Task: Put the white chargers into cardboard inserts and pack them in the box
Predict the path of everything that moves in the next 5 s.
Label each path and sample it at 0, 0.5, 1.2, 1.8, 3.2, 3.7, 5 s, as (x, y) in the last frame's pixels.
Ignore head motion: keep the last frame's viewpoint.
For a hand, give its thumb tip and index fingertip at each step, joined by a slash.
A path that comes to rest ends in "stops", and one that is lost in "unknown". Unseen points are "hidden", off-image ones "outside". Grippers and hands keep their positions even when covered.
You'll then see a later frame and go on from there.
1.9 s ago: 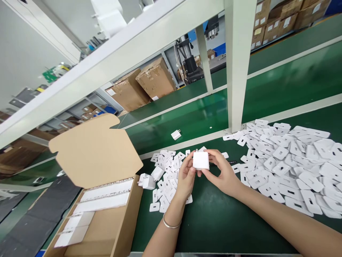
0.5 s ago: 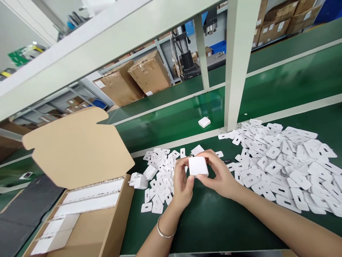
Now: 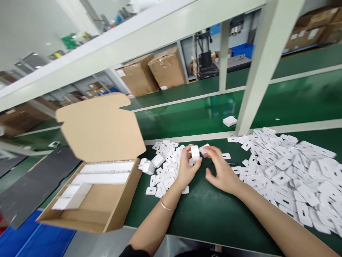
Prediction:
white USB charger: (195, 152) (110, 164) (83, 185) (87, 188) stops
white USB charger: (205, 149) (205, 149) (205, 149) (205, 149) (196, 165) (201, 165) (204, 168)
white slotted cover plate: hidden (224, 154) (220, 154) (220, 150) (197, 164) (201, 168) (204, 169)
left hand: (201, 158)/(194, 147) (107, 170)/(101, 160) (87, 187)/(68, 184) (191, 156)/(193, 150) (194, 162)/(202, 158) (196, 168)/(205, 157) (199, 165)/(210, 162)
right hand: (211, 166)/(202, 150) (220, 153)/(220, 149) (216, 154)/(222, 150) (220, 148)/(223, 152) (203, 168)/(196, 158) (206, 163)/(202, 158) (207, 161)/(204, 161)

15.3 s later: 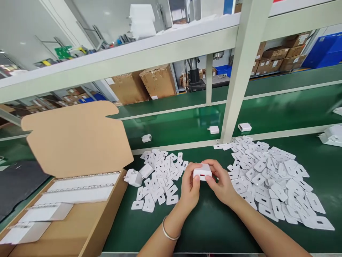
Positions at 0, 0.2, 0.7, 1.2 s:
white USB charger: (203, 171) (203, 168) (207, 165) (209, 163)
white slotted cover plate: (203, 176) (203, 171) (206, 167) (207, 166)
white USB charger: (146, 138) (146, 138) (146, 138) (183, 132)
left hand: (197, 174)/(202, 168) (195, 167)/(204, 163) (186, 146)/(189, 142) (183, 138)/(182, 132)
right hand: (205, 173)/(202, 166) (204, 170)/(203, 165) (208, 161)/(205, 164) (211, 161)/(207, 164)

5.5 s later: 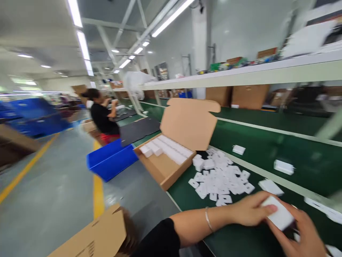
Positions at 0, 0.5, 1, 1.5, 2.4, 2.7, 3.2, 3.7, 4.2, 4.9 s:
white USB charger: (278, 213) (271, 204) (161, 154) (163, 155) hidden hidden (170, 158) stops
white USB charger: (239, 150) (239, 150) (239, 150) (239, 150) (257, 154) (264, 156) (244, 201) (250, 212) (252, 212) (252, 208)
white slotted cover plate: hidden hidden hidden hidden hidden hidden hidden (321, 237) (316, 235) (267, 207)
left hand: (282, 209)/(283, 204) (266, 204)/(259, 191) (160, 155)/(157, 152) (162, 155)/(158, 151) (329, 197)/outside (282, 166)/(278, 160) (266, 211)/(269, 202) (262, 217)/(271, 206) (265, 220)/(266, 210) (262, 207)/(265, 207)
right hand: (270, 218)/(273, 199) (290, 228)/(303, 202) (284, 215)/(284, 206) (293, 217)/(290, 209) (296, 231)/(292, 220) (320, 250)/(306, 235) (330, 253)/(324, 245) (319, 239)/(317, 229) (319, 236)/(315, 234) (272, 217)/(257, 200)

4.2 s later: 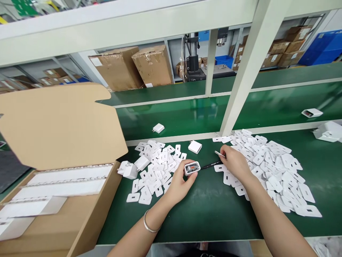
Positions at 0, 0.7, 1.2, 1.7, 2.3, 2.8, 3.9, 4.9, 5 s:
white USB charger: (192, 168) (191, 164) (193, 172) (192, 170) (193, 172) (194, 173) (41, 190) (63, 202) (63, 202)
white slotted cover plate: (220, 154) (193, 163) (194, 174) (194, 171) (194, 173) (195, 176) hidden hidden hidden
left hand: (196, 172)/(195, 163) (191, 165)/(194, 161) (192, 175)/(198, 166) (194, 169)/(199, 162) (193, 171)/(200, 165) (191, 172)/(202, 168) (55, 190)/(47, 185) (142, 152)/(145, 147) (151, 142)/(153, 136)
right hand: (221, 154)/(220, 154) (198, 167)/(186, 163) (198, 163)/(192, 165) (197, 164)/(194, 163) (194, 169)/(194, 166) (197, 167)/(195, 167) (212, 150)/(216, 145) (221, 150)/(220, 147) (225, 152)/(222, 149)

